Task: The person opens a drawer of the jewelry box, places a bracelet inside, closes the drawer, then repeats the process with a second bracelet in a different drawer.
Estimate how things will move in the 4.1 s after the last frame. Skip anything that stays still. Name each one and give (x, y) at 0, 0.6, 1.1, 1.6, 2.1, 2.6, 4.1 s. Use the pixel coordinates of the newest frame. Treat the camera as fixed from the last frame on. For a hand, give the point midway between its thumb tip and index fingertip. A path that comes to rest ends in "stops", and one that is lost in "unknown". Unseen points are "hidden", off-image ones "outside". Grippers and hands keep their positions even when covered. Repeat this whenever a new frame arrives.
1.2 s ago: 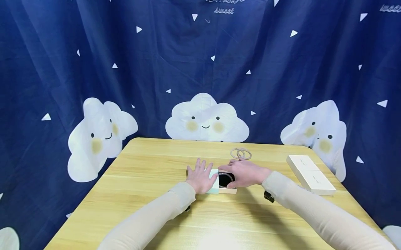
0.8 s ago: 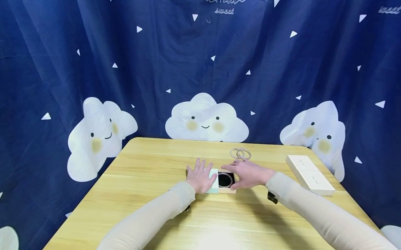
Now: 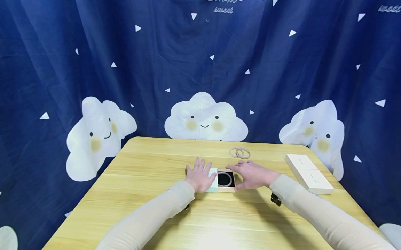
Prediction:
right hand: (229, 179) (230, 180) (230, 179) (230, 179) (230, 179) (226, 179) (221, 177)

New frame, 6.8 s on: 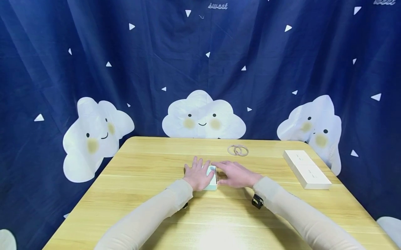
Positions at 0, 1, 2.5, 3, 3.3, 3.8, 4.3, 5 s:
mint green jewelry box with sliding drawer: (207, 178) (206, 178) (206, 178) (206, 178) (206, 178) (206, 178) (204, 178) (192, 176)
right hand: (213, 174) (212, 174) (211, 175) (209, 175) (208, 175) (207, 175) (205, 175) (193, 173)

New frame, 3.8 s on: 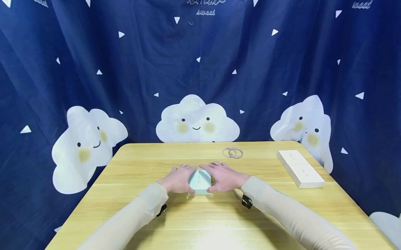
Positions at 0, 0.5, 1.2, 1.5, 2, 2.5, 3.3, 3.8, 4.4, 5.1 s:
mint green jewelry box with sliding drawer: (200, 182) (198, 182) (186, 181) (179, 180) (169, 180) (161, 181) (154, 182) (151, 182) stops
left hand: (196, 181) (193, 180) (182, 179) (175, 179) (165, 179) (158, 180) (149, 182) (145, 182) (143, 182) (152, 170)
right hand: (201, 179) (199, 179) (187, 178) (179, 178) (169, 179) (161, 179) (153, 180) (150, 180) (148, 180) (157, 179)

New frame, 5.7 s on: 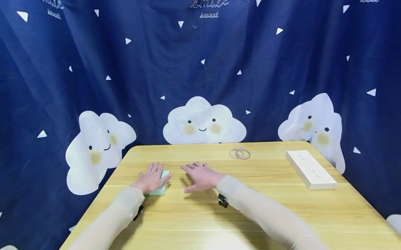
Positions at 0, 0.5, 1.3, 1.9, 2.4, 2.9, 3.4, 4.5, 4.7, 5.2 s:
right hand: (180, 179) (195, 178) (224, 179) (249, 174) (268, 171) (284, 171) (297, 172) (307, 177) stops

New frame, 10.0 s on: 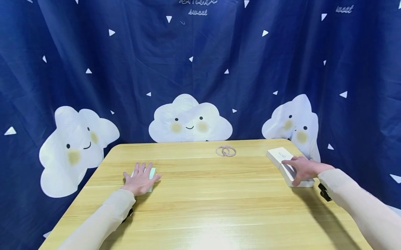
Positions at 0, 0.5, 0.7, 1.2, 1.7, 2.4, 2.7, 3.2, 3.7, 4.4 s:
white square jewelry box: (297, 174) (296, 175) (296, 176) (294, 174) (285, 169) (265, 165) (257, 164) (243, 164) (231, 165) (220, 165)
right hand: (288, 176) (287, 176) (287, 176) (286, 174) (275, 169) (255, 164) (247, 164) (233, 164) (222, 165) (210, 166)

